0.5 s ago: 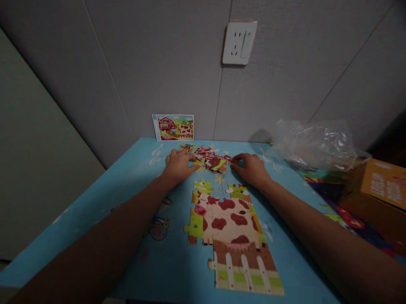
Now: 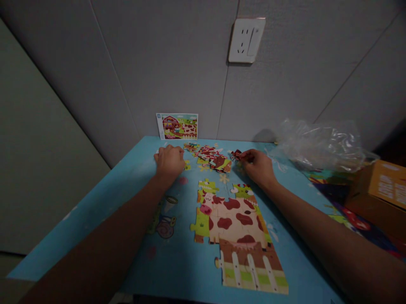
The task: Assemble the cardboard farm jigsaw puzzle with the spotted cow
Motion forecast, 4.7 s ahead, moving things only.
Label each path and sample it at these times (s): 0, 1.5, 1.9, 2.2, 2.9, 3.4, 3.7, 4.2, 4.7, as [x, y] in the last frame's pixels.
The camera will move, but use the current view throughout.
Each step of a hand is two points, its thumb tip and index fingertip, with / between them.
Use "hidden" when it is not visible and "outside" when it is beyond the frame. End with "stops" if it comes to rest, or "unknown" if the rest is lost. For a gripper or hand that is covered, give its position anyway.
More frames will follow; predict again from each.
lime and pink puzzle piece: hidden [222, 167] [222, 167] [222, 167] [224, 158] stops
left hand: [182, 153]/[183, 153] [200, 163]/[200, 155] [195, 164]/[196, 156] [202, 167]/[193, 160] [205, 158]/[210, 150] [191, 161]/[193, 150] [202, 165]/[204, 156] [206, 167]/[210, 160] [206, 168]/[210, 162]
right hand: [243, 159]/[241, 157] [224, 171]/[219, 160] [224, 171]/[220, 160] [225, 171]/[220, 161] [231, 161]/[229, 156] [227, 165]/[223, 163] [227, 166]/[223, 163] [228, 163]/[226, 166] [228, 163]/[226, 166]

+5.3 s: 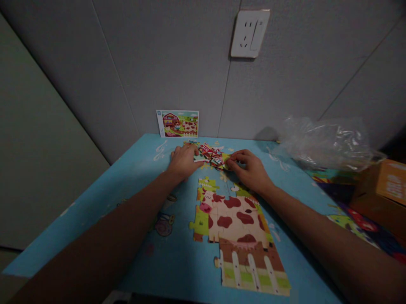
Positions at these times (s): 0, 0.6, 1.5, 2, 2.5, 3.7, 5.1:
pale blue and green puzzle piece: [199, 158] [219, 158] hidden hidden hidden hidden hidden
red barn window puzzle piece: hidden hidden [205, 154] [205, 154] [208, 151] [213, 153] [207, 157]
left hand: [202, 162]/[197, 155] [212, 158]/[214, 147] [206, 162]/[200, 158] [202, 160]/[200, 156] [201, 157]/[202, 151] [212, 160]/[219, 148] [204, 162]/[202, 158]
right hand: [229, 161]/[227, 165] [227, 163]/[224, 146] [226, 162]/[224, 157] [224, 165]/[223, 153] [225, 168]/[220, 156] [228, 169]/[213, 153] [234, 159]/[228, 159]

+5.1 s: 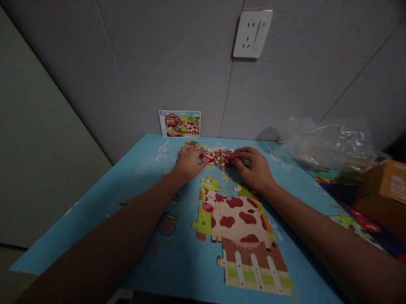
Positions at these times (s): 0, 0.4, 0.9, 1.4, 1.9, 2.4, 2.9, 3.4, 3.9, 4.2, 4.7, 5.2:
red barn window puzzle piece: [209, 157] [209, 157] [208, 156] [219, 154] [222, 155] [227, 156] stops
red and purple puzzle piece: hidden hidden hidden hidden hidden [204, 153] [205, 156] [207, 160] [205, 162] [206, 161] [204, 163] [202, 163]
left hand: [206, 162]/[204, 158] [202, 161]/[204, 157] [204, 159]/[205, 152] [213, 154]/[214, 145] [215, 156]/[218, 148] [211, 167]/[211, 159] [210, 166]/[211, 160] [205, 167]/[210, 159] [209, 168]/[204, 160] [208, 168]/[205, 161] [200, 165]/[202, 157] [201, 167]/[195, 161]
right hand: [236, 159]/[230, 159] [236, 159]/[230, 159] [235, 159]/[229, 157] [228, 172]/[221, 147] [230, 170]/[222, 146] [229, 163]/[229, 152] [230, 162]/[230, 151] [229, 162]/[228, 152] [229, 162]/[229, 152] [230, 162]/[228, 152] [231, 161]/[228, 152] [233, 160]/[229, 153]

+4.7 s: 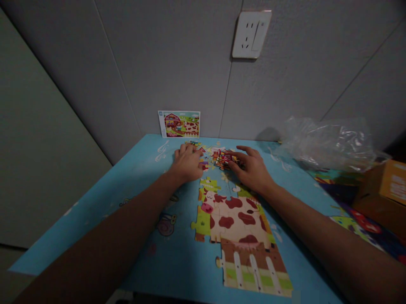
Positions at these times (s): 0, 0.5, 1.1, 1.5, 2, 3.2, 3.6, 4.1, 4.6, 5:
green grass puzzle piece: hidden hidden hidden hidden hidden hidden [186, 161] [215, 171] [218, 178] [209, 202]
red and purple puzzle piece: [203, 164] [201, 164] [222, 159] [225, 160] [225, 162] [228, 156] [229, 156] [239, 156] stops
left hand: [200, 166]/[202, 158] [201, 168]/[195, 161] [215, 161]/[217, 157] [218, 168]/[223, 152] [221, 170]/[222, 157] [192, 164]/[187, 155] [194, 162]/[182, 157] [221, 162]/[221, 166] [220, 171]/[216, 174] [216, 196]/[210, 197]
right hand: [230, 161]/[228, 153] [232, 160]/[229, 154] [228, 163]/[230, 171] [233, 159]/[235, 169] [233, 160]/[236, 170] [234, 158]/[234, 160] [233, 158]/[233, 162] [224, 174]/[232, 184] [227, 178]/[233, 185] [222, 205]/[231, 208]

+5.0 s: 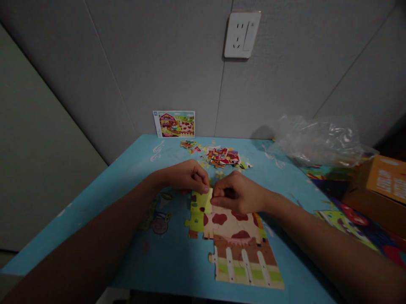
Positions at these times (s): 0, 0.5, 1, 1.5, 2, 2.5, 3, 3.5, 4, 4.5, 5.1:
green grass puzzle piece: [202, 200] [192, 203] [207, 191] [218, 170] [218, 166] [219, 182] [219, 183] [219, 188] stops
left hand: [209, 194]/[203, 195] [202, 198]/[194, 197] [214, 183]/[206, 181] [217, 172]/[218, 159] [216, 171]/[211, 172] [218, 186]/[213, 181] [216, 187]/[216, 179] [213, 185]/[215, 182] [210, 183]/[213, 182] [212, 187]/[212, 182] [211, 186]/[214, 182]
right hand: [215, 202]/[224, 205] [217, 194]/[227, 201] [219, 184]/[228, 199] [223, 163]/[228, 170] [222, 165]/[228, 171] [220, 176]/[224, 181] [219, 179]/[223, 183] [219, 185]/[220, 183] [221, 186]/[228, 186] [220, 189]/[232, 191] [221, 194]/[224, 197]

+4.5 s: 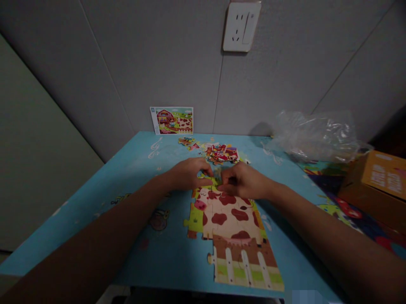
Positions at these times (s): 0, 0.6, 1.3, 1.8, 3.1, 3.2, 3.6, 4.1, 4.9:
left hand: [211, 183]/[211, 178] [210, 183]/[213, 178] [210, 180]/[212, 176] [211, 180]/[211, 177] [208, 181]/[209, 177] [213, 190]/[214, 179] [217, 194]/[215, 177] [205, 173]/[204, 174] [202, 177]/[199, 175]
right hand: [220, 185]/[231, 187] [220, 190]/[223, 193] [220, 174]/[225, 180] [222, 169]/[229, 176] [227, 182]/[221, 180] [226, 182]/[221, 181] [223, 178]/[224, 177] [235, 174]/[240, 177] [235, 175]/[238, 179]

